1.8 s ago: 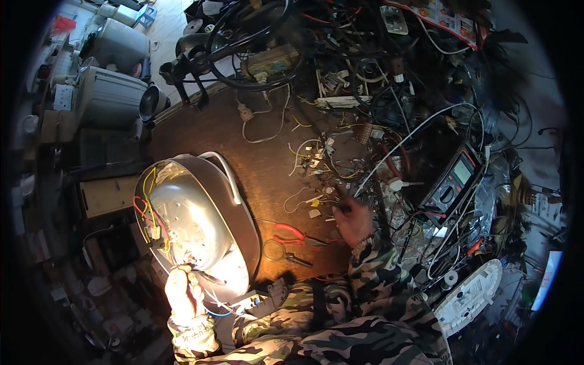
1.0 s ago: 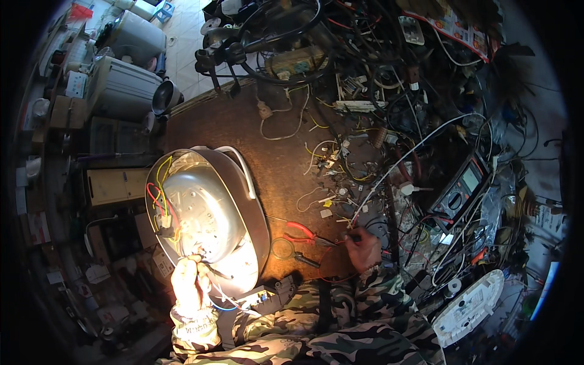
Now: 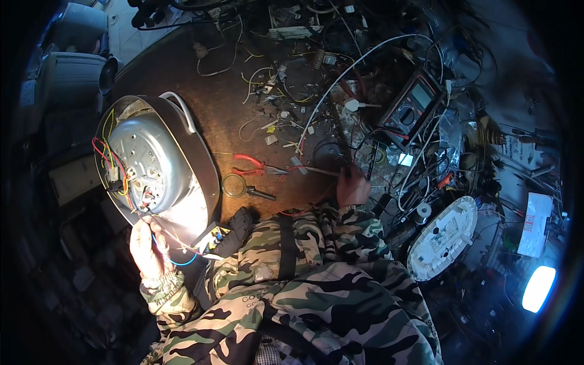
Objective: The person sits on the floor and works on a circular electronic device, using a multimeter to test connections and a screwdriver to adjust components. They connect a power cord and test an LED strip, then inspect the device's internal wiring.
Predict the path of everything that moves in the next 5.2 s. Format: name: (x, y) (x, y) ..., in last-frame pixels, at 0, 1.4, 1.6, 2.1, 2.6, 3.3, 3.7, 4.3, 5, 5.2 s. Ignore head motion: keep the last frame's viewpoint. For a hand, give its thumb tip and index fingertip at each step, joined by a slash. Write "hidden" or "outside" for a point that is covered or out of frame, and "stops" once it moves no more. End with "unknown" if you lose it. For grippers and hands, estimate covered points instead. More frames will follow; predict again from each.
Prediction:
red-handled screwdriver: (352, 166) (236, 210) (234, 207) (208, 210) (176, 196) (118, 217) (118, 214) (136, 212) (263, 183) (248, 199)
blue and white appliance wire leads: (178, 248) hidden hidden (168, 226) (174, 200) (170, 201) (172, 202) (167, 211) (179, 236) (185, 238)
left hand: (142, 224)/(146, 217) (221, 222)/(218, 210) (217, 223)/(214, 214) (199, 227)/(194, 223) (178, 195)/(179, 189) (180, 194)/(177, 190) (180, 196)/(176, 191) (183, 203)/(178, 198) (163, 230)/(162, 228) (170, 233)/(167, 229)
right hand: (342, 169)/(345, 165) (215, 222)/(211, 213) (214, 218)/(212, 210) (196, 223)/(197, 218) (166, 204)/(169, 200) (74, 212)/(102, 203) (83, 196)/(107, 198) (102, 192)/(129, 192) (254, 183)/(262, 182) (233, 199)/(244, 189)

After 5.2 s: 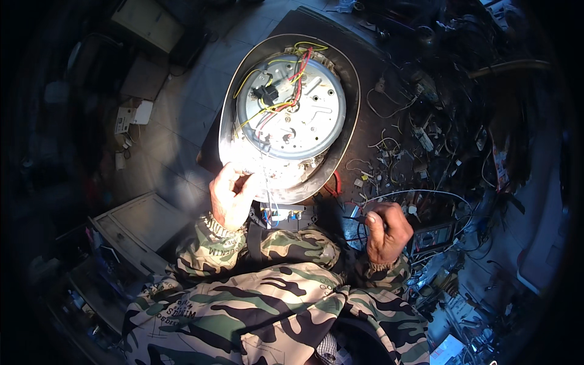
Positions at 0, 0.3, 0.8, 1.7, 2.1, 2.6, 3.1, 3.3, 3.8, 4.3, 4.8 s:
red-handled screwdriver: (376, 222) (370, 208) (338, 177) (343, 172) (343, 175) (344, 182) (420, 236) (406, 224) (376, 245) (362, 262) hidden
blue and white appliance wire leads: (268, 193) (272, 196) (276, 196) (277, 196) (277, 196) (276, 196) (272, 207) (279, 197) (283, 212) hidden hidden
left hand: (256, 176)/(255, 170) (252, 180)/(249, 176) (257, 183)/(253, 177) (258, 182)/(253, 175) (258, 181)/(253, 175) (258, 180)/(253, 173) (267, 179)/(266, 172) (274, 178)/(272, 172) (295, 183)/(297, 172) (313, 175)/(315, 164) (317, 182)/(320, 179)
right hand: (367, 214)/(376, 214) (358, 204)/(371, 198) (334, 174)/(336, 165) (338, 171)/(341, 160) (337, 175)/(341, 164) (341, 184)/(346, 171) (412, 228)/(424, 227) (402, 220)/(410, 220) (375, 243)/(382, 243) (359, 263)/(370, 259) (371, 248)/(381, 251)

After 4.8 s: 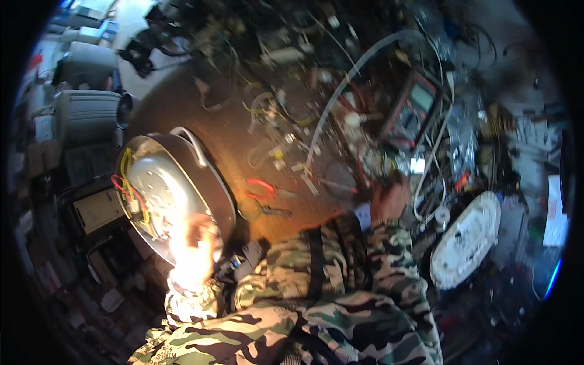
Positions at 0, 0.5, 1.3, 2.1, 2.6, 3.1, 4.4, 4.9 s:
left hand: (210, 226)/(209, 222) (252, 225)/(247, 214) (278, 200)/(274, 180) (297, 158)/(295, 127) (299, 161)/(294, 137) (300, 145)/(300, 119) (319, 122)/(322, 99) (318, 125)/(320, 104)

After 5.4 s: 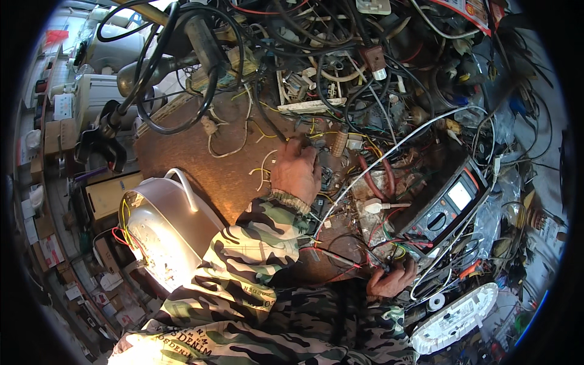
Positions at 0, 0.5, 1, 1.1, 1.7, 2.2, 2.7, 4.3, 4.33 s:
left hand: (313, 167)/(314, 152) (305, 153)/(299, 128) (309, 165)/(307, 151) (292, 151)/(286, 136) (278, 127)/(273, 110) (274, 123)/(260, 96) (251, 125)/(238, 110) (268, 283)/(263, 268) (269, 282)/(265, 266)

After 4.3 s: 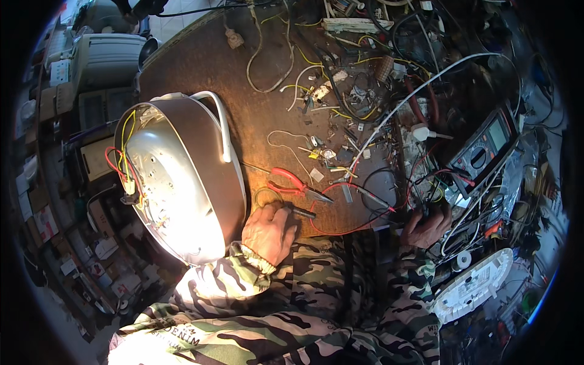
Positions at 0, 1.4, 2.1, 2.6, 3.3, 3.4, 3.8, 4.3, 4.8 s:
left hand: (291, 228)/(287, 208) (357, 172)/(370, 150) (372, 160)/(388, 136) (357, 167)/(361, 147) (384, 172)/(391, 156) (384, 170)/(390, 155) (380, 163)/(384, 152) (381, 163)/(386, 154) (375, 174)/(376, 166)

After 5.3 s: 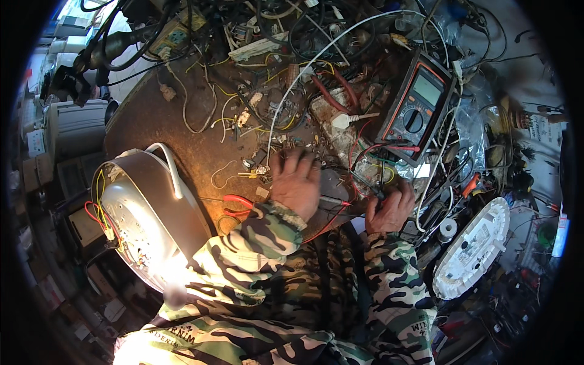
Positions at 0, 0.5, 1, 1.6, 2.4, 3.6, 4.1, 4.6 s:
small white component with yellow wires: (244, 118) (244, 118) (244, 118) (244, 118) (244, 118) (246, 98) (251, 99) hidden
left hand: (316, 184)/(315, 161) (274, 190)/(272, 168) (255, 192)/(247, 170) (253, 183)/(245, 164) (235, 152)/(229, 137) (260, 124)/(250, 100) (272, 120)/(260, 99) (284, 126)/(279, 114)

